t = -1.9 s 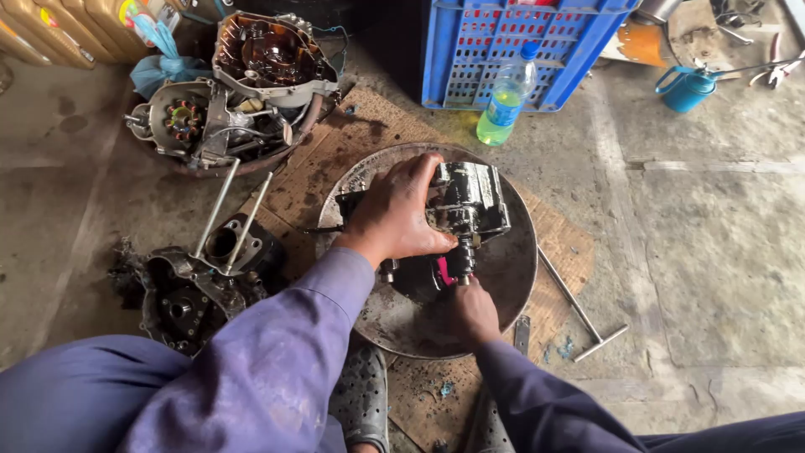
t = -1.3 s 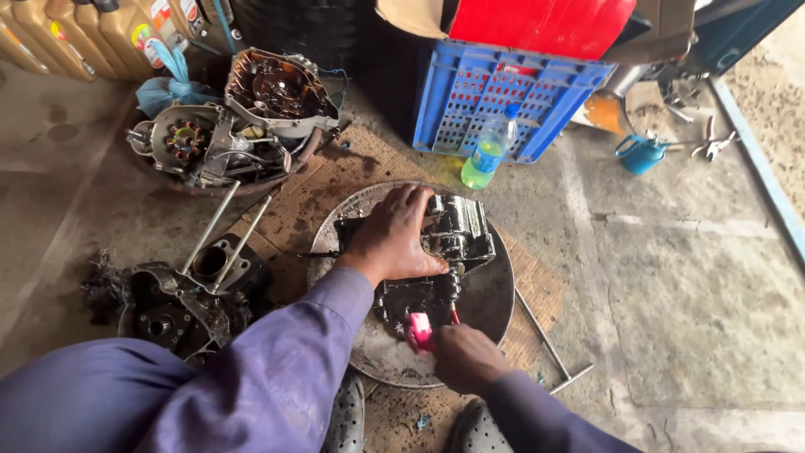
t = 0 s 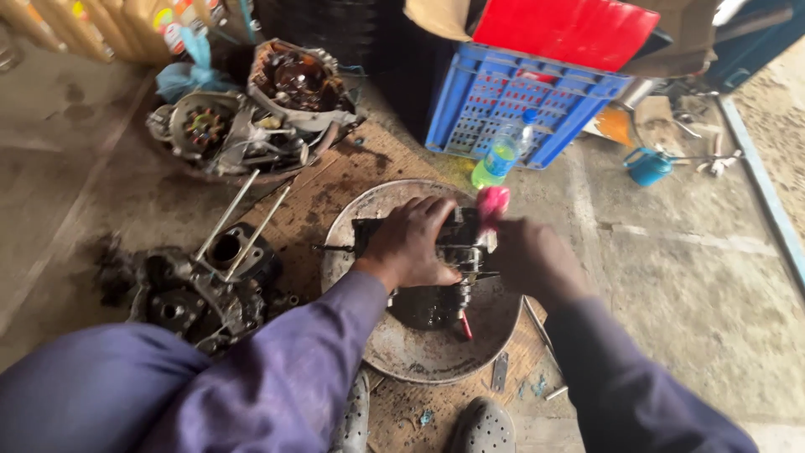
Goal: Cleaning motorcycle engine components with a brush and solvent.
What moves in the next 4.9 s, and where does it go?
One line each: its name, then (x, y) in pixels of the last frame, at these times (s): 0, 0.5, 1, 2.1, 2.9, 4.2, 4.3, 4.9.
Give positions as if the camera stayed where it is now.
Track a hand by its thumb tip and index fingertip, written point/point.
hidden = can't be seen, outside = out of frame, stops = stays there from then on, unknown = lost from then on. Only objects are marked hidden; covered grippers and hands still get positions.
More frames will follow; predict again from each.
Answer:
pink long-handled scrub brush: (496, 216) (494, 258) (548, 241) (516, 253) (521, 255) (504, 246) (500, 268) (503, 279)
left hand: (455, 280)/(449, 205) (452, 283)/(454, 213) (455, 280)/(454, 213) (452, 276)/(451, 212) (447, 280)/(449, 212) (442, 280)/(447, 211) (440, 277)/(443, 210) (439, 270)/(441, 205)
right hand: (500, 249)/(486, 226) (504, 271)/(496, 254) (548, 252)/(539, 232) (513, 249)/(508, 250) (520, 250)/(515, 252) (511, 246)/(505, 263) (506, 267)/(501, 280) (507, 280)/(497, 294)

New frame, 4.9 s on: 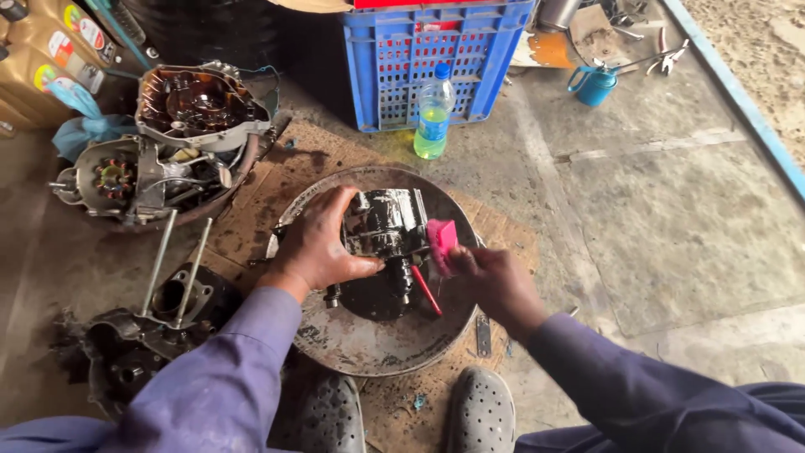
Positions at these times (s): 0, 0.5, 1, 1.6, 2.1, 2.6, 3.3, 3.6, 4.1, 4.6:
pink long-handled scrub brush: (450, 250) (445, 250) (447, 245) (457, 219) (495, 259) (496, 256) (452, 212) (458, 232) (445, 204) (447, 217)
left hand: (377, 261)/(360, 193) (377, 265)/(359, 197) (376, 271)/(359, 199) (379, 279)/(368, 206) (381, 267)/(369, 200) (378, 265)/(365, 196) (377, 267)/(363, 195) (375, 267)/(360, 190) (384, 270)/(370, 196) (379, 273)/(364, 197)
right hand: (452, 251)/(450, 266) (448, 250)/(450, 259) (452, 245)/(457, 260) (457, 215)/(458, 225) (505, 192)/(470, 213) (485, 192)/(462, 215) (451, 212)/(440, 192) (454, 237)/(446, 222) (440, 199)/(442, 201) (445, 215)/(444, 208)

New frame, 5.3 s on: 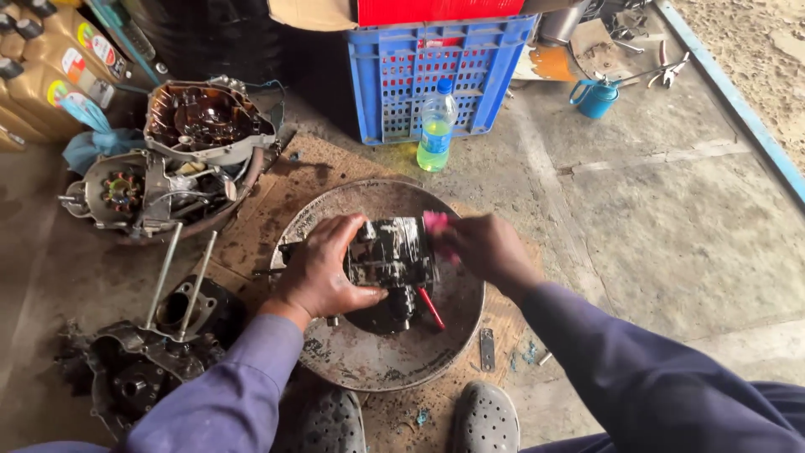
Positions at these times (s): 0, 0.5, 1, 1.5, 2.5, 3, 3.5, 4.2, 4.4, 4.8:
pink long-handled scrub brush: (443, 235) (486, 273) (445, 353) (411, 319) (465, 252) (472, 245) (435, 265) (428, 253) (417, 264) (406, 266)
left hand: (381, 289)/(366, 216) (381, 286)/(362, 213) (386, 276)/(362, 200) (388, 275)/(367, 205) (390, 274)/(365, 198) (392, 273)/(367, 198) (393, 272)/(369, 199) (397, 255)/(369, 196) (387, 260)/(356, 191) (383, 258)/(354, 189)
right hand: (439, 232)/(437, 232) (461, 264)/(470, 280) (438, 349)/(427, 344) (430, 348)/(426, 344) (504, 286)/(504, 260) (509, 277)/(501, 257) (463, 312)/(451, 276) (418, 319)/(427, 273) (422, 310)/(427, 261) (414, 316)/(410, 269)

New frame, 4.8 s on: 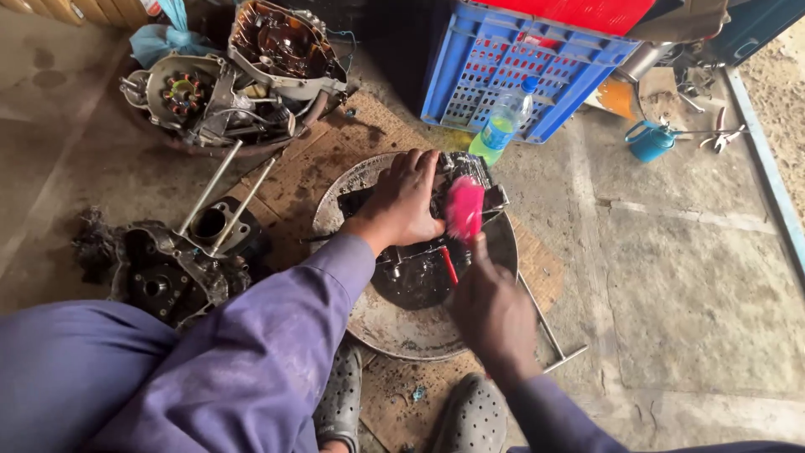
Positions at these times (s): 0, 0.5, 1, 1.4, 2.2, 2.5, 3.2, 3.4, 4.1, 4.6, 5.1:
pink long-handled scrub brush: (472, 232) (473, 226) (481, 223) (475, 225) (469, 234) (497, 211) (502, 236) (501, 250) (517, 243) (500, 246) (487, 247)
left hand: (439, 222)/(433, 149) (447, 218)/(435, 147) (444, 221)/(437, 148) (442, 224)/(435, 152) (438, 225)/(431, 154) (441, 228)/(433, 154) (442, 229)/(443, 159) (440, 230)/(441, 158) (440, 247)/(446, 160) (416, 160)/(434, 168) (416, 150)/(432, 172)
right hand: (467, 279)/(474, 236) (474, 265)/(476, 229) (470, 273)/(472, 241) (481, 250)/(483, 236) (471, 267)/(473, 232) (494, 243)/(494, 228) (506, 264)/(500, 237) (508, 274)/(503, 250) (514, 260)/(522, 253) (497, 275)/(506, 231) (477, 289)/(494, 246)

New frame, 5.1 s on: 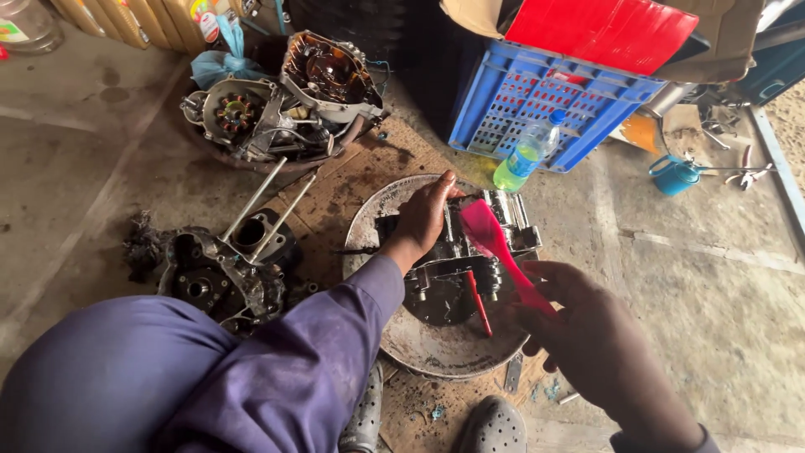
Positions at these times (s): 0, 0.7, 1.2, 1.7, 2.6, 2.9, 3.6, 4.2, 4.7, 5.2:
pink long-handled scrub brush: (513, 269) (500, 295) (473, 264) (484, 271) (469, 269) (466, 238) (472, 257) (445, 282) (462, 293) (475, 255)
left hand: (445, 174)/(459, 195) (442, 171)/(455, 193) (447, 187)/(449, 205) (451, 180)/(464, 218) (439, 173)/(460, 204) (444, 179)/(452, 189) (440, 178)/(451, 200) (418, 170)/(438, 200) (427, 171)/(445, 195) (441, 172)/(452, 186)
right hand: (503, 308)/(519, 269) (509, 349)/(507, 305) (473, 334)/(478, 280) (490, 344)/(491, 292) (480, 333)/(475, 280) (465, 274)/(463, 257) (480, 293)/(480, 271) (459, 317)/(466, 308) (471, 319)/(467, 290) (486, 272)/(482, 249)

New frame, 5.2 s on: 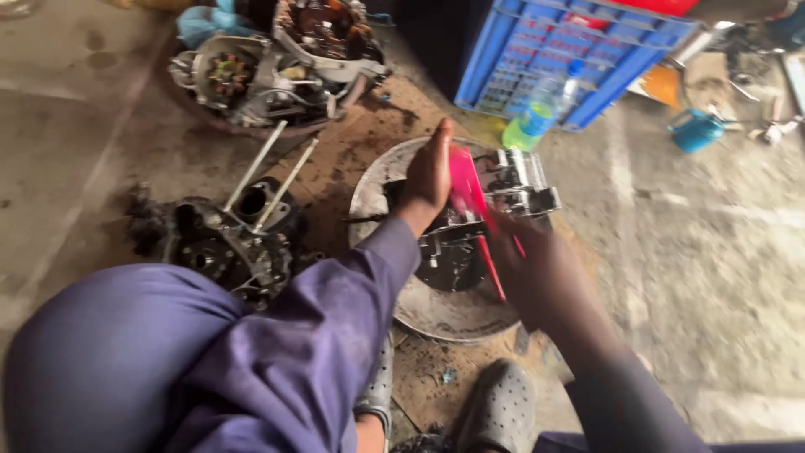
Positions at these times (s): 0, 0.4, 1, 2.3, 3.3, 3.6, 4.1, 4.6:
pink long-handled scrub brush: (484, 211) (491, 215) (479, 213) (485, 296) (461, 186) (469, 190) (479, 175) (475, 183)
oily black engine crankcase half: (478, 200) (472, 194) (471, 199) (462, 189) (454, 191) (455, 200) (461, 192) (457, 187)
left hand: (444, 127)/(455, 142) (438, 127)/(446, 137) (443, 122)/(445, 137) (430, 117)/(445, 155) (419, 115)/(442, 149) (429, 122)/(453, 129) (439, 122)/(462, 146) (437, 112)/(454, 135)
right hand: (496, 229)/(491, 205) (485, 250)/(486, 211) (488, 256)/(480, 214) (496, 316)/(489, 304) (469, 209)/(469, 193) (475, 229)/(479, 201) (491, 195)/(493, 212) (483, 207)/(485, 202)

